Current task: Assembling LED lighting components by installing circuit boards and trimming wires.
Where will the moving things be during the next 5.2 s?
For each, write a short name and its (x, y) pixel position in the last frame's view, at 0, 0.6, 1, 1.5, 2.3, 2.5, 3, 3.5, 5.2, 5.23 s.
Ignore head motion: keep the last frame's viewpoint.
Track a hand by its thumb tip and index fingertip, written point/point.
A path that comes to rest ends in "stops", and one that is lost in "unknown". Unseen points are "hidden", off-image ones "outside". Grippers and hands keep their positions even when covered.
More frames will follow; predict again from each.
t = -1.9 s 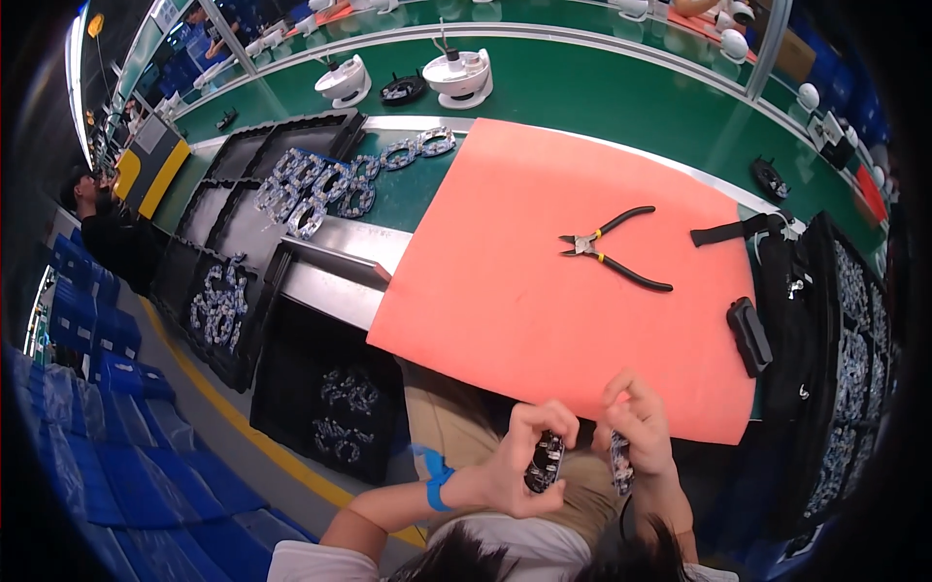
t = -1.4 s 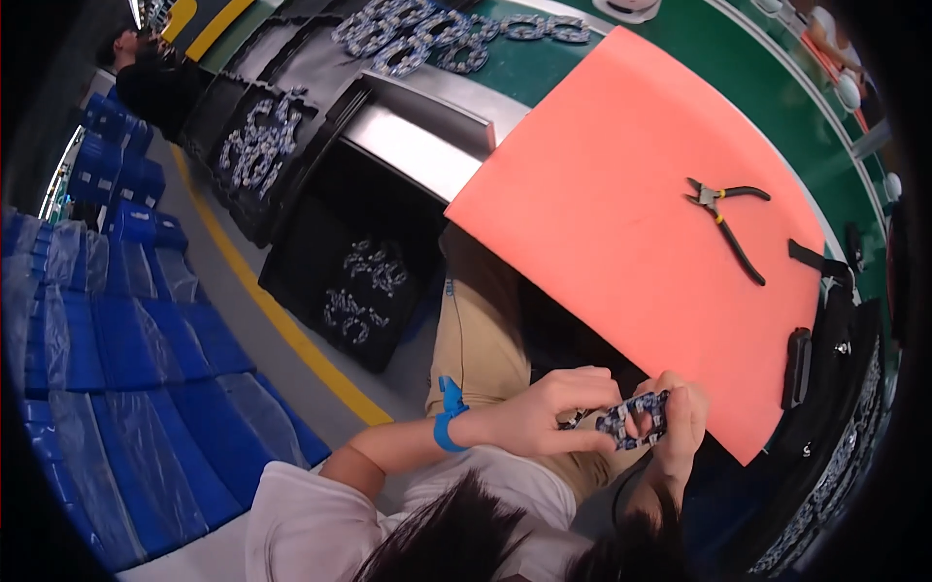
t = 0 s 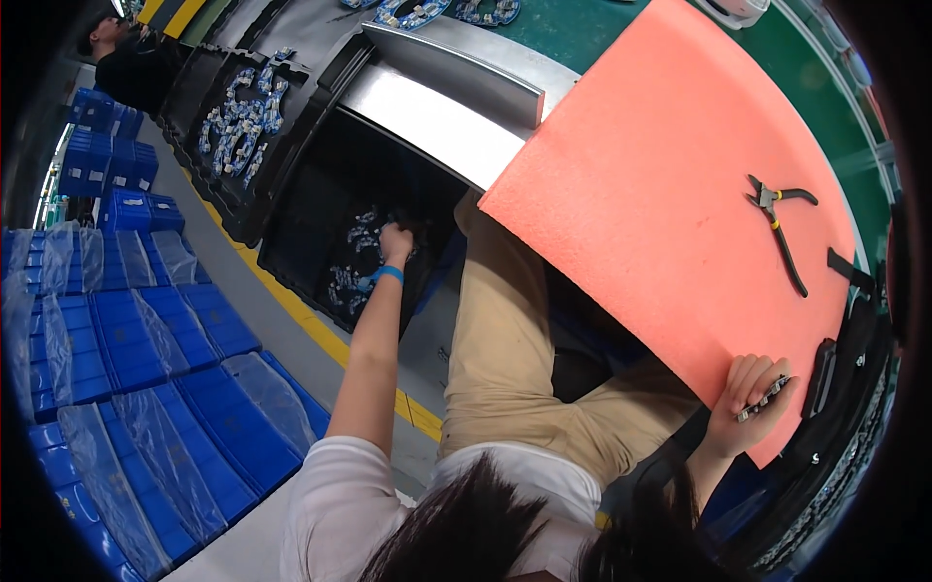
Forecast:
white round housing with wires: (735, 10) (735, 10) (735, 10) (735, 10) (735, 10) (735, 10) (823, 90) (794, 62) (754, 75) (754, 75)
small curved circuit board: (763, 397) (568, 379) (482, 328) (368, 298) (361, 276) (353, 287) (329, 288) (303, 282) (360, 321) (363, 323)
left hand: (410, 225)/(403, 225) (535, 382)/(546, 364) (470, 331)/(477, 326) (363, 281)/(363, 283) (373, 275)/(371, 272) (362, 282)/(361, 279) (308, 278)/(315, 270) (278, 262)/(289, 269) (351, 312)/(357, 312) (356, 313)/(361, 314)
right hand: (797, 375)/(758, 398) (584, 393)/(589, 374) (643, 381)/(648, 364) (699, 349)/(695, 344) (697, 360)/(696, 355) (733, 344)/(737, 333) (828, 126)/(834, 109) (816, 116)/(827, 99) (685, 311)/(674, 316) (686, 311)/(674, 316)

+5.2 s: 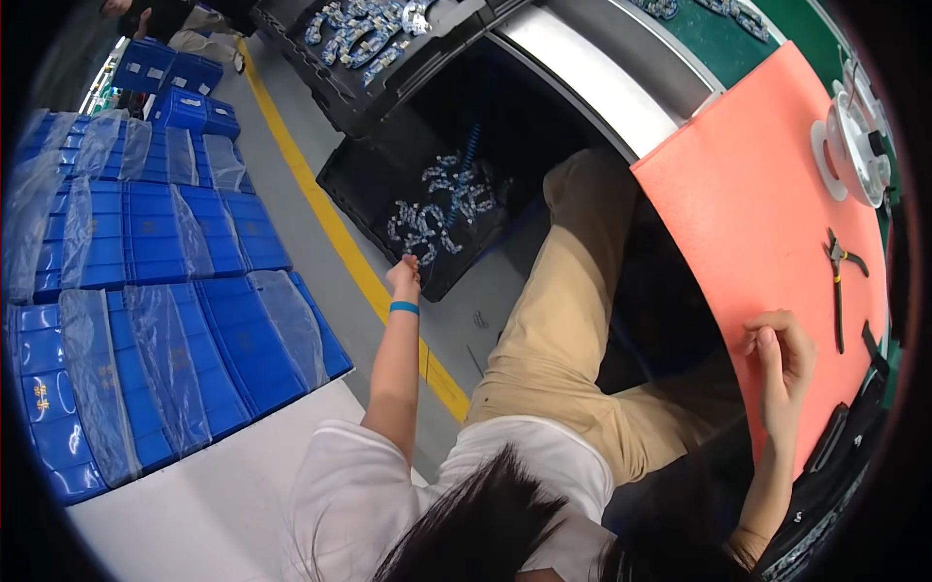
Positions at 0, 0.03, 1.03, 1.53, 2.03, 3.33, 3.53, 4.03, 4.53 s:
white round housing with wires: hidden hidden hidden hidden hidden hidden hidden (770, 224) (722, 190)
small curved circuit board: (412, 263) (414, 266) (396, 244) (403, 231) (398, 227) hidden hidden hidden hidden
left hand: (405, 252)/(411, 254) (409, 255)/(415, 257) (393, 247)/(390, 239) (403, 234)/(403, 224) (399, 230)/(404, 223) (592, 249)/(595, 248) (602, 239)/(593, 225) (709, 242)/(712, 157) (701, 198)/(713, 164)

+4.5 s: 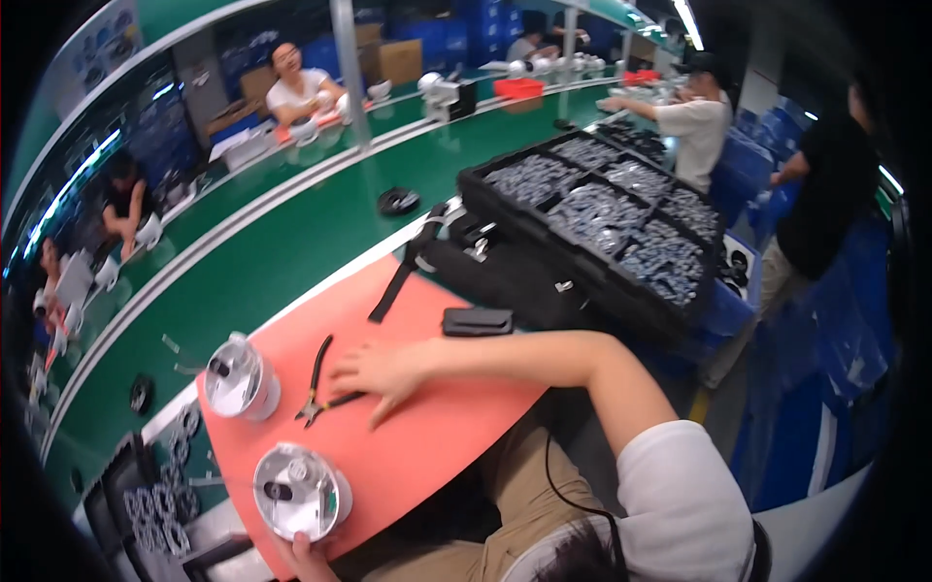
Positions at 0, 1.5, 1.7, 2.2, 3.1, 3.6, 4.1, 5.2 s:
black and yellow cutting pliers: (323, 396) (278, 437) (278, 440) (273, 373) (355, 384) (355, 384) (355, 384) (295, 320)
white round housing with wires: (240, 380) (240, 380) (240, 380) (240, 380) (240, 380) (240, 380) (246, 371) (280, 437)
white round housing with wires: (300, 492) (331, 465) (331, 465) (331, 465) (335, 394) (316, 238) (366, 225) (366, 225)
left hand: (300, 522)/(284, 498) (262, 489)/(260, 491) (263, 488)/(261, 489) (256, 496)/(260, 496) (289, 503)/(292, 500) (298, 476)/(296, 473) (299, 476)/(286, 467) (252, 464)/(244, 470)
right hand: (378, 419)/(340, 384) (315, 405)/(267, 400) (314, 409)/(273, 399) (335, 370)/(292, 353) (396, 408)/(359, 412) (336, 236)/(324, 232) (284, 381)/(259, 375) (342, 326)/(303, 301)

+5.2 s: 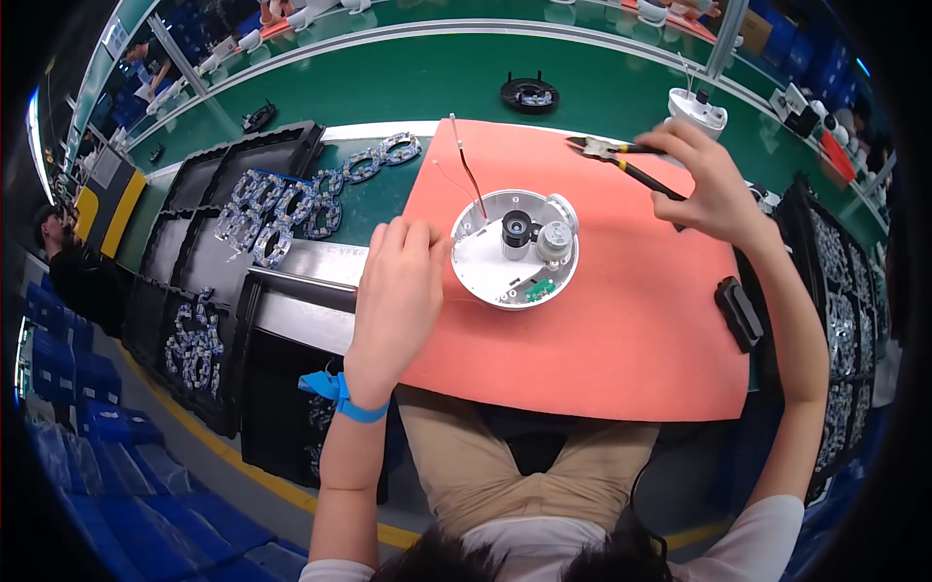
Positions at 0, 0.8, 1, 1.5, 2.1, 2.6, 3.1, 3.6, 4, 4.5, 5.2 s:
black and yellow cutting pliers: (617, 156) (522, 198) (527, 200) (614, 241) stops
white round housing with wires: (514, 249) (514, 249) (514, 249) (514, 249) (629, 136) (689, 120) (775, 174) stops
blue panel of ring circuit boards: (264, 214) (264, 214) (264, 214) (264, 214) (264, 214) (264, 214) (264, 214) (264, 214) (266, 208) (251, 189) (322, 198)
left hand: (447, 248)/(429, 247) (445, 231)/(437, 235) (443, 233)/(433, 237) (445, 320)/(434, 316) (456, 307)/(449, 304) (479, 392)/(475, 389) (553, 403)/(546, 381) (427, 381)/(437, 363) (302, 244)/(279, 240) (231, 215)/(237, 193) (240, 265)/(218, 213)
right hand: (659, 203)/(643, 149) (596, 208)/(547, 168) (603, 205)/(560, 171) (640, 271)/(629, 223) (654, 186)/(655, 170) (701, 132)/(700, 122) (612, 221)/(614, 207) (613, 230)/(613, 223) (615, 233)/(614, 223) (613, 225)/(615, 215) (404, 172)/(413, 136)

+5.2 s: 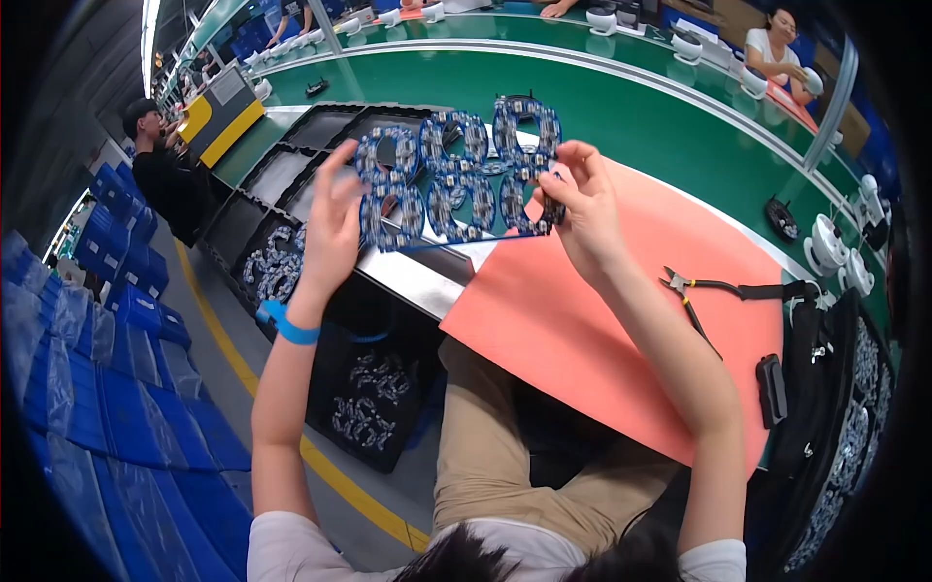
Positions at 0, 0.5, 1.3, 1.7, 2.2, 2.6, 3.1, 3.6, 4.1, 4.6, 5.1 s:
blue panel of ring circuit boards: (457, 178) (416, 199) (420, 185) (428, 188) (427, 194) (464, 199) (421, 184) (460, 203) (458, 195) stops
blue ring circuit board: hidden hidden hidden hidden hidden hidden (555, 234) (578, 230) stops
left hand: (374, 206)/(371, 155) (347, 160)/(340, 151) (362, 121)/(362, 131) (372, 119)/(370, 131) (377, 123)/(379, 130) (448, 153)/(439, 152) (433, 120)/(425, 125) (492, 175)/(492, 158) (437, 175)/(443, 160) (447, 278)/(459, 248) (512, 411)/(508, 413)
right hand: (545, 177)/(557, 151) (463, 207)/(475, 177) (463, 221)/(472, 203) (465, 223)/(478, 202) (420, 158)/(445, 153) (476, 163)/(494, 178) (549, 161)/(569, 165) (572, 181)/(584, 174) (576, 187)/(580, 178) stops

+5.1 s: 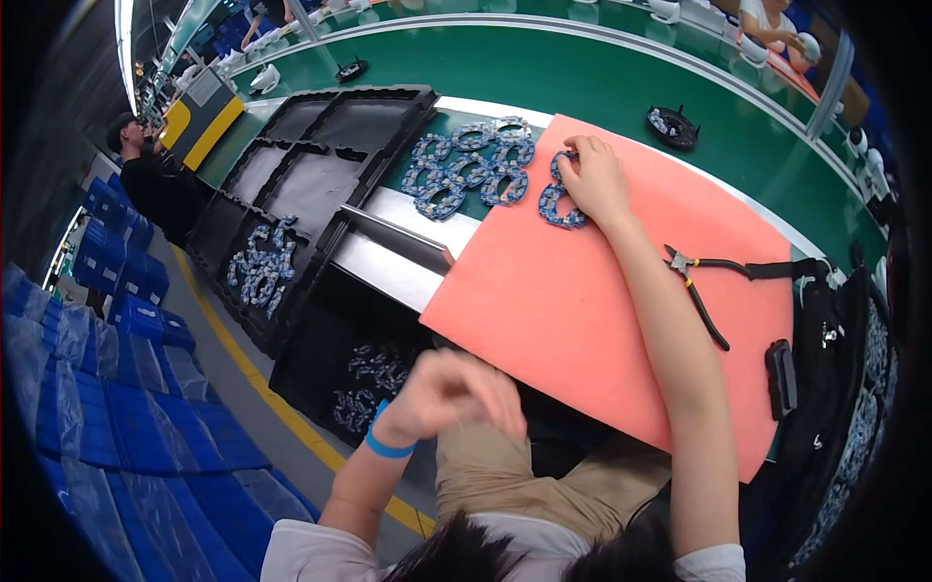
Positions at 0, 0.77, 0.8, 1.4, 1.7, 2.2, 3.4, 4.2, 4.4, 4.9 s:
blue ring circuit board: (564, 207) (550, 231) (538, 242) (407, 386) (424, 398) (449, 385) (397, 388) (401, 381) stops
blue ring circuit board: (565, 167) (575, 170) (564, 177) (437, 357) (452, 382) (417, 328) (338, 183) (326, 212) stops
left hand: (492, 413)/(487, 416) (554, 437)/(570, 431) (517, 415)/(527, 406) (372, 343)/(381, 362) (387, 343)/(404, 354) (418, 351)/(439, 341) (377, 350)/(392, 352) stops
right hand: (569, 159)/(574, 145) (564, 147)/(570, 149) (547, 150)/(555, 150) (391, 351)/(422, 343) (384, 356)/(419, 377) (404, 291)/(419, 319) (328, 187)/(337, 161) (342, 186)/(340, 173) (325, 200)/(320, 191) (321, 218)/(332, 198)

